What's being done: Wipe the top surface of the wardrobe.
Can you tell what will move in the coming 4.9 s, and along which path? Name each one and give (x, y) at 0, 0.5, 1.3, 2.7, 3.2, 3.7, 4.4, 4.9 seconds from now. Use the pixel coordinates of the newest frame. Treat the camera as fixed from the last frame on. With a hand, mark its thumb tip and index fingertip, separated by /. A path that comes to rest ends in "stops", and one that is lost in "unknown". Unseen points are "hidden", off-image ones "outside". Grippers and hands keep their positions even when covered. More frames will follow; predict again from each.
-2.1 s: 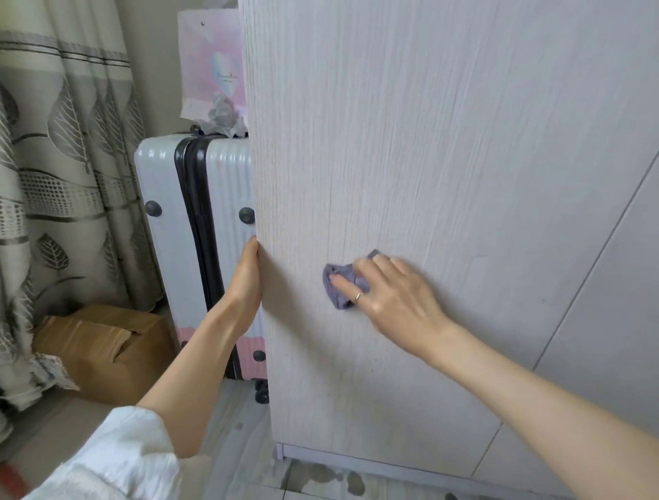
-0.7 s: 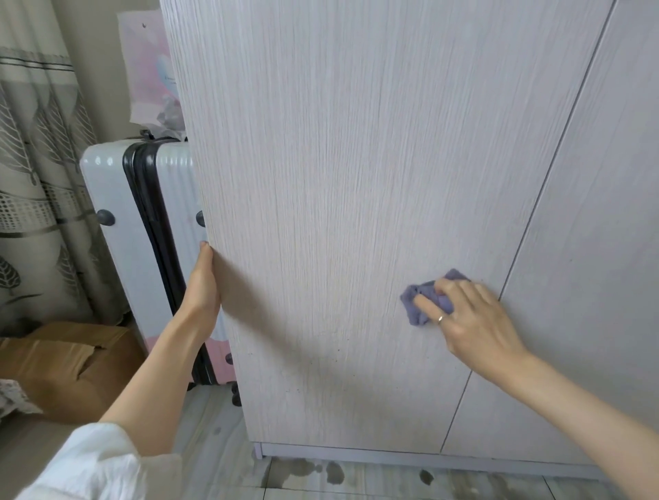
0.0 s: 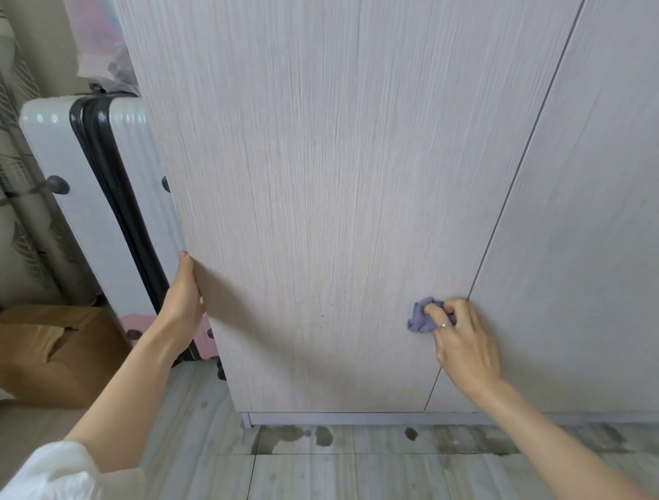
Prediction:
purple cleaning cloth: (426, 315) (406, 344) (385, 266) (281, 260) (258, 245) (224, 256) (217, 333) (235, 369)
left hand: (184, 249)/(196, 252) (187, 268)/(193, 272) (186, 270)/(190, 275) (190, 266)/(200, 273) (194, 268)/(204, 269) (197, 270)/(222, 268) (195, 309)/(224, 303) (214, 333)/(243, 333)
right hand: (442, 334)/(432, 306) (420, 347)/(405, 335) (393, 273)/(387, 259) (284, 273)/(275, 255) (265, 250)/(257, 232) (235, 267)/(220, 250) (227, 336)/(216, 332) (244, 367)/(243, 373)

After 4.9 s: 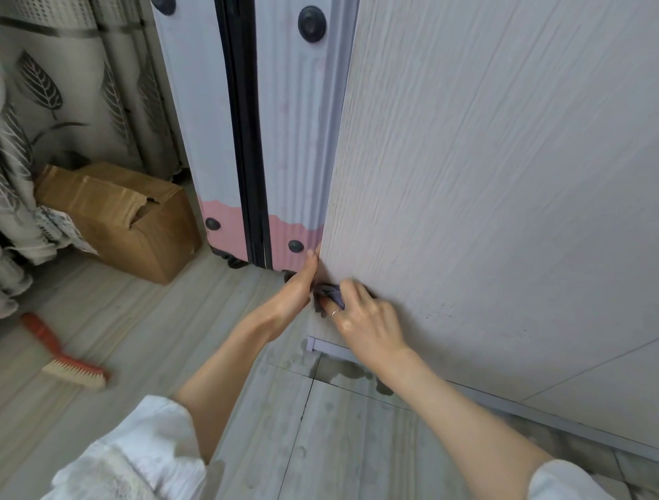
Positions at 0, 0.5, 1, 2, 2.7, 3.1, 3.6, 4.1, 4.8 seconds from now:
purple cleaning cloth: (329, 296) (371, 267) (418, 274) (482, 327) (576, 323) (564, 367) (547, 366) (499, 383) (473, 360)
left hand: (314, 248)/(340, 256) (318, 242)/(317, 243) (311, 246)/(310, 249) (307, 256)/(299, 255) (306, 256)/(294, 258) (305, 257)/(291, 258) stops
right hand: (342, 297)/(336, 303) (387, 268)/(368, 260) (431, 273)/(412, 262) (510, 333)/(491, 323) (594, 341)/(585, 321) (586, 380)/(578, 365) (553, 378)/(555, 366) (502, 377)/(510, 371) (478, 349)/(488, 350)

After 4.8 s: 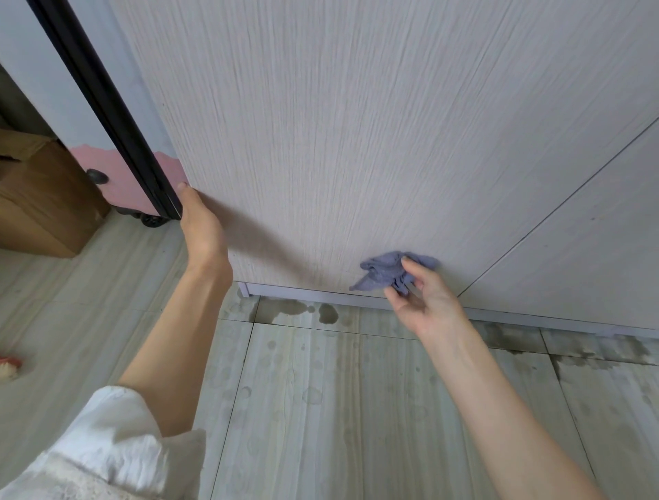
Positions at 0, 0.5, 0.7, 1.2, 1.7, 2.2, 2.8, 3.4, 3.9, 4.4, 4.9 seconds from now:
purple cleaning cloth: (390, 271) (369, 297) (355, 251) (335, 289) (301, 288) (277, 253) (249, 244) (228, 235) (229, 284) (277, 296) (362, 306)
left hand: (182, 187)/(179, 202) (184, 187)/(182, 202) (185, 187)/(185, 196) (186, 187)/(189, 191) (188, 183)/(199, 188) (198, 185)/(218, 182) (198, 184)/(218, 197) (200, 182)/(226, 211) (198, 186)/(217, 187) (192, 194)/(199, 189) (191, 198)/(187, 194)
right hand: (395, 259)/(403, 258) (368, 289)/(368, 283) (363, 244)/(373, 242) (338, 281)/(344, 278) (304, 282)/(311, 276) (276, 248)/(284, 244) (243, 236)/(254, 234) (224, 229)/(232, 227) (230, 279)/(237, 275) (277, 294)/(286, 285) (360, 302)/(367, 296)

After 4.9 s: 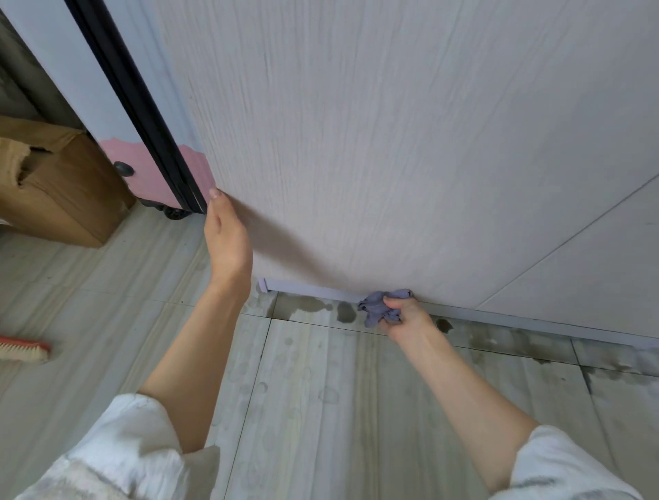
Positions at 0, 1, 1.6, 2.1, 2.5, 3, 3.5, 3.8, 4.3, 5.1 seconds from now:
purple cleaning cloth: (381, 306) (468, 324) (325, 281) (454, 303) (404, 298) (455, 312) (330, 282) (278, 286) (346, 283) (493, 259)
left hand: (214, 193)/(209, 188) (214, 196)/(208, 194) (213, 197)/(210, 189) (219, 197)/(216, 186) (216, 198)/(216, 190) (211, 196)/(213, 191) (212, 195)/(230, 190) (215, 197)/(239, 192) (213, 198)/(236, 190) (233, 180)/(267, 199)
right hand: (380, 302)/(387, 297) (476, 323)/(478, 320) (322, 273)/(329, 272) (458, 289)/(471, 303) (405, 285)/(425, 298) (449, 306)/(473, 312) (327, 286)/(339, 277) (274, 281)/(276, 278) (346, 280)/(353, 277) (488, 232)/(507, 233)

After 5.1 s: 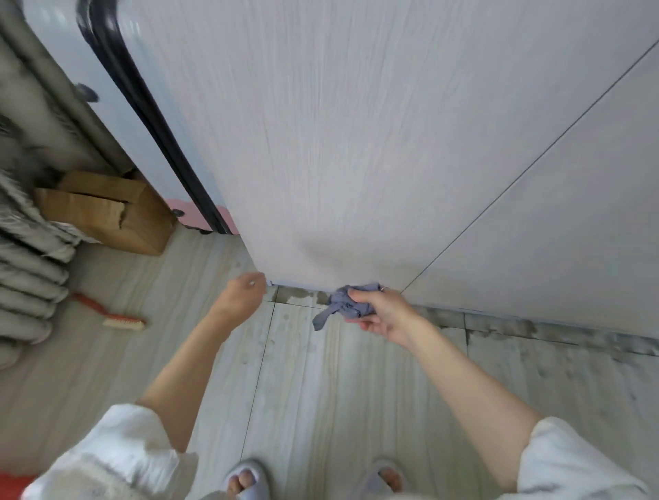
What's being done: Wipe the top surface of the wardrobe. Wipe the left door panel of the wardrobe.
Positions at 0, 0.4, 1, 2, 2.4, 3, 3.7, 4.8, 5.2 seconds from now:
purple cleaning cloth: (346, 303) outside hidden hidden hidden hidden hidden hidden hidden
left hand: (263, 278)/(274, 278) outside unknown
right hand: (346, 294)/(352, 294) outside/(603, 73) unknown

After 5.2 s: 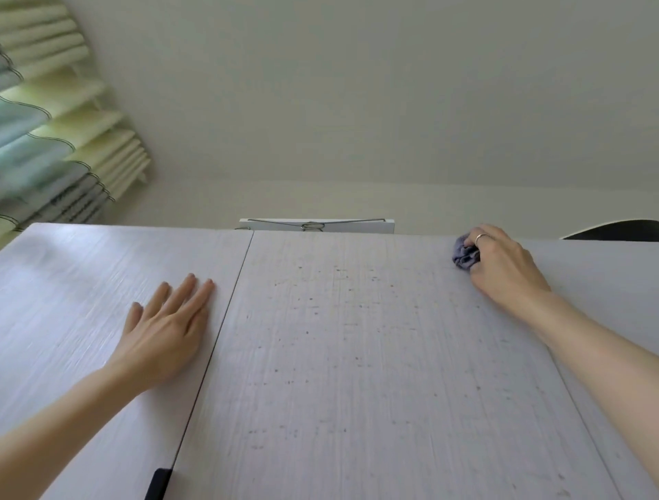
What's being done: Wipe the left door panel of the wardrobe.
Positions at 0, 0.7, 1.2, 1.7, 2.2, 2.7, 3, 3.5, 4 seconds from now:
purple cleaning cloth: (465, 253) (344, 242) (326, 232) (245, 272) (259, 279) (300, 285) (378, 243) (412, 250) (425, 250)
left hand: (202, 303)/(206, 270) (199, 307)/(206, 270) (194, 311)/(204, 274) (192, 315)/(201, 278) (190, 317)/(199, 281) (190, 318)/(195, 281) (191, 318)/(197, 279) (192, 322)/(198, 284) (195, 323)/(198, 284)
right hand: (482, 261)/(469, 250) (348, 247)/(339, 241) (340, 241)/(329, 227) (255, 274)/(235, 255) (268, 279)/(259, 275) (302, 285)/(298, 283) (382, 247)/(383, 240) (418, 258)/(414, 250) (428, 259)/(425, 252)

